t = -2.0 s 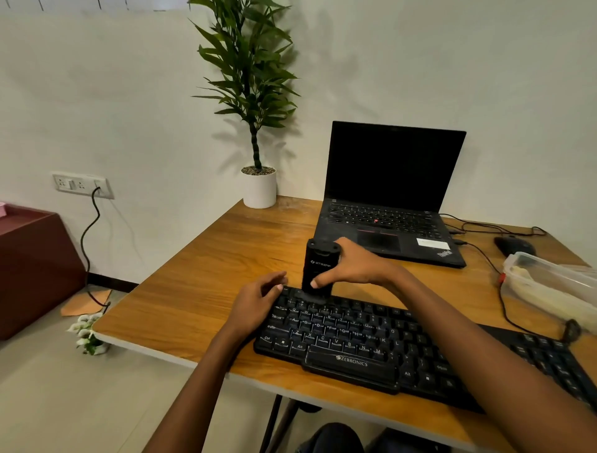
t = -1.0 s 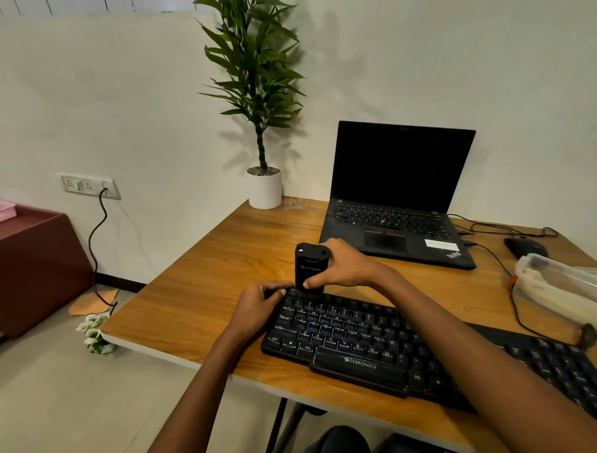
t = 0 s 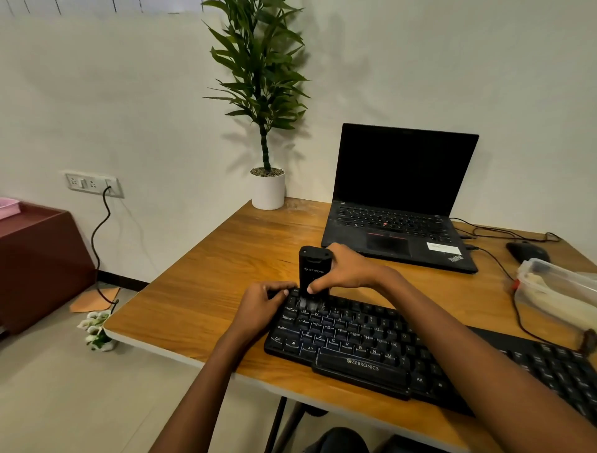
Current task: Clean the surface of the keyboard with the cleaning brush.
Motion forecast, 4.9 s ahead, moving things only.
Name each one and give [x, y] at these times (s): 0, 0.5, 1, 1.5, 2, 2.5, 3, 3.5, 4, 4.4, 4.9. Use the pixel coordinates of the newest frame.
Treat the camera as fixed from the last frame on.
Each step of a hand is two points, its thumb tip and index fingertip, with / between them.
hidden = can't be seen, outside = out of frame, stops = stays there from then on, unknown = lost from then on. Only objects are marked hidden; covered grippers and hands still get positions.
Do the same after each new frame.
black cleaning brush: [314, 273] [308, 270] [403, 260] [424, 297] [405, 301] [404, 293] [397, 291] [407, 305] [390, 302] [398, 297] [400, 290]
left hand: [285, 289]/[295, 282] [286, 291]/[299, 283] [279, 279]/[288, 269] [399, 402]/[395, 388] [388, 398]/[387, 383] [388, 382]/[385, 378] stops
right hand: [306, 293]/[310, 273] [301, 287]/[306, 272] [386, 269]/[394, 254] [402, 302]/[412, 289] [392, 320]/[386, 286] [389, 312]/[386, 282] [383, 309]/[382, 279] [397, 325]/[401, 296] [386, 319]/[387, 289] [385, 316]/[385, 283] [386, 310]/[383, 277]

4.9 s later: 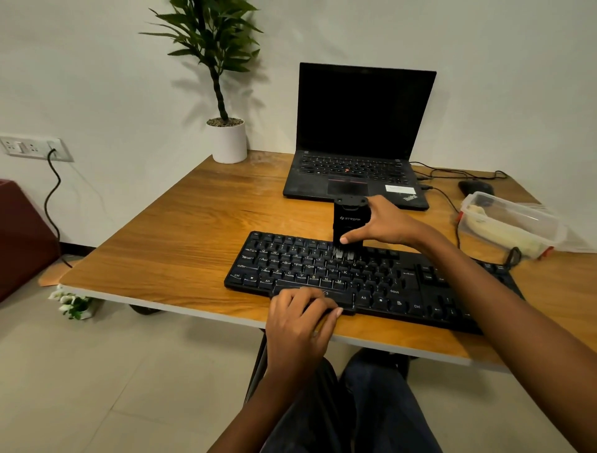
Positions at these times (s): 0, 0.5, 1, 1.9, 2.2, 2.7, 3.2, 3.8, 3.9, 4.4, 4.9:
black cleaning brush: [351, 224] [328, 230] [332, 221] [322, 226] [325, 222] [311, 229] [340, 234] [332, 229] [347, 233] [325, 224] [315, 221]
right hand: [337, 242]/[335, 214] [315, 245]/[315, 213] [316, 237]/[317, 205] [308, 242]/[308, 211] [311, 237]/[313, 210] [303, 249]/[301, 218] [331, 255]/[330, 224] [319, 248]/[320, 220] [340, 254]/[336, 225] [313, 240]/[313, 207] [301, 238]/[299, 206]

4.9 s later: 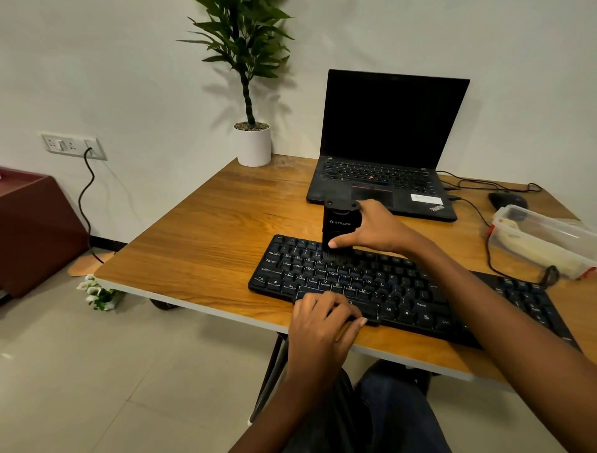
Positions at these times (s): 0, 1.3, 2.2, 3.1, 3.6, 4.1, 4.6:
black cleaning brush: [340, 228] [343, 216] [315, 228] [307, 227] [302, 224] [308, 221] [311, 231]
left hand: [363, 315]/[356, 311] [314, 276]/[315, 257] [275, 232]/[286, 225] stops
right hand: [326, 245]/[325, 213] [326, 222]/[336, 206] [300, 237]/[304, 212] [299, 247]/[301, 227] [288, 243]/[294, 221] [294, 238]/[299, 218] [299, 248]/[302, 228]

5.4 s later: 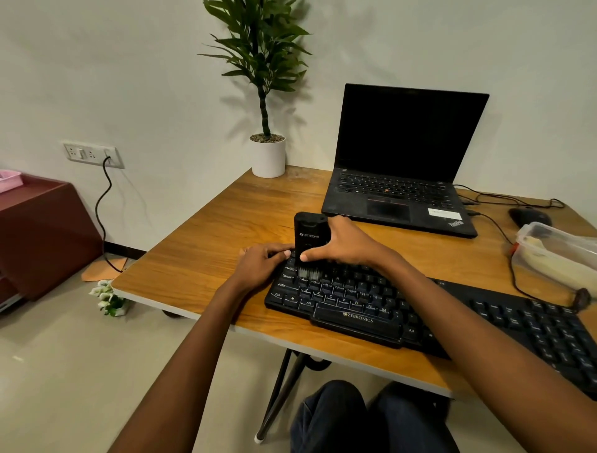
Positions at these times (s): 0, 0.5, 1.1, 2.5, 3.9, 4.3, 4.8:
black cleaning brush: [312, 241] [304, 243] [298, 239] [383, 261] [297, 245] [305, 247] [295, 247]
left hand: [291, 246]/[301, 242] [289, 248]/[302, 251] [288, 251]/[295, 261] [291, 248]/[299, 242] [287, 253]/[294, 262] [292, 248]/[300, 252] [291, 252]/[296, 260]
right hand: [297, 258]/[303, 236] [292, 262]/[297, 242] [286, 257]/[291, 238] [372, 280]/[371, 250] [281, 261]/[286, 238] [293, 265]/[295, 240] [282, 265]/[287, 239]

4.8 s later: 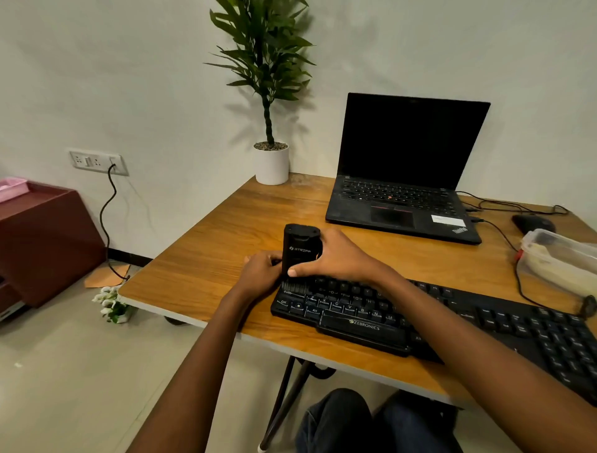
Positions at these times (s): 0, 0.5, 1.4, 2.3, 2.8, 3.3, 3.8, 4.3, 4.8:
black cleaning brush: [300, 254] [318, 249] [340, 262] [339, 257] [343, 255] [351, 261] [369, 267] [358, 262] [378, 272]
left hand: [296, 259]/[301, 267] [296, 255]/[305, 250] stops
right hand: [288, 272]/[292, 247] [303, 264]/[308, 240] [327, 279]/[325, 252] [326, 276]/[324, 245] [328, 271]/[330, 240] [335, 279]/[338, 250] [353, 283]/[352, 251] [345, 279]/[347, 250] [364, 290]/[365, 263]

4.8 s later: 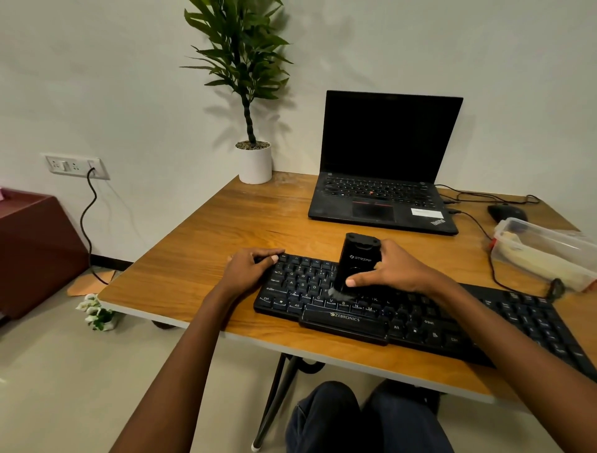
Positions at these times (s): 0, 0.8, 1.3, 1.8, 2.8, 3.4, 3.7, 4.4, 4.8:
black cleaning brush: [356, 264] [356, 261] [362, 260] [388, 250] [378, 256] [376, 267] [367, 263] [396, 265] [420, 273]
left hand: [279, 253]/[287, 246] [279, 254]/[287, 249] [275, 256]/[286, 248] [326, 327]/[338, 250] [326, 325]/[342, 249] [325, 327]/[342, 251] [325, 327]/[341, 252] [325, 327]/[345, 251] [325, 328]/[347, 252]
right hand: [343, 283]/[344, 256] [342, 277]/[341, 249] [345, 274]/[350, 246] [371, 252]/[382, 234] [359, 270]/[367, 234] [356, 282]/[364, 243] [351, 277]/[358, 237] [380, 278]/[380, 236] [401, 287]/[404, 244]

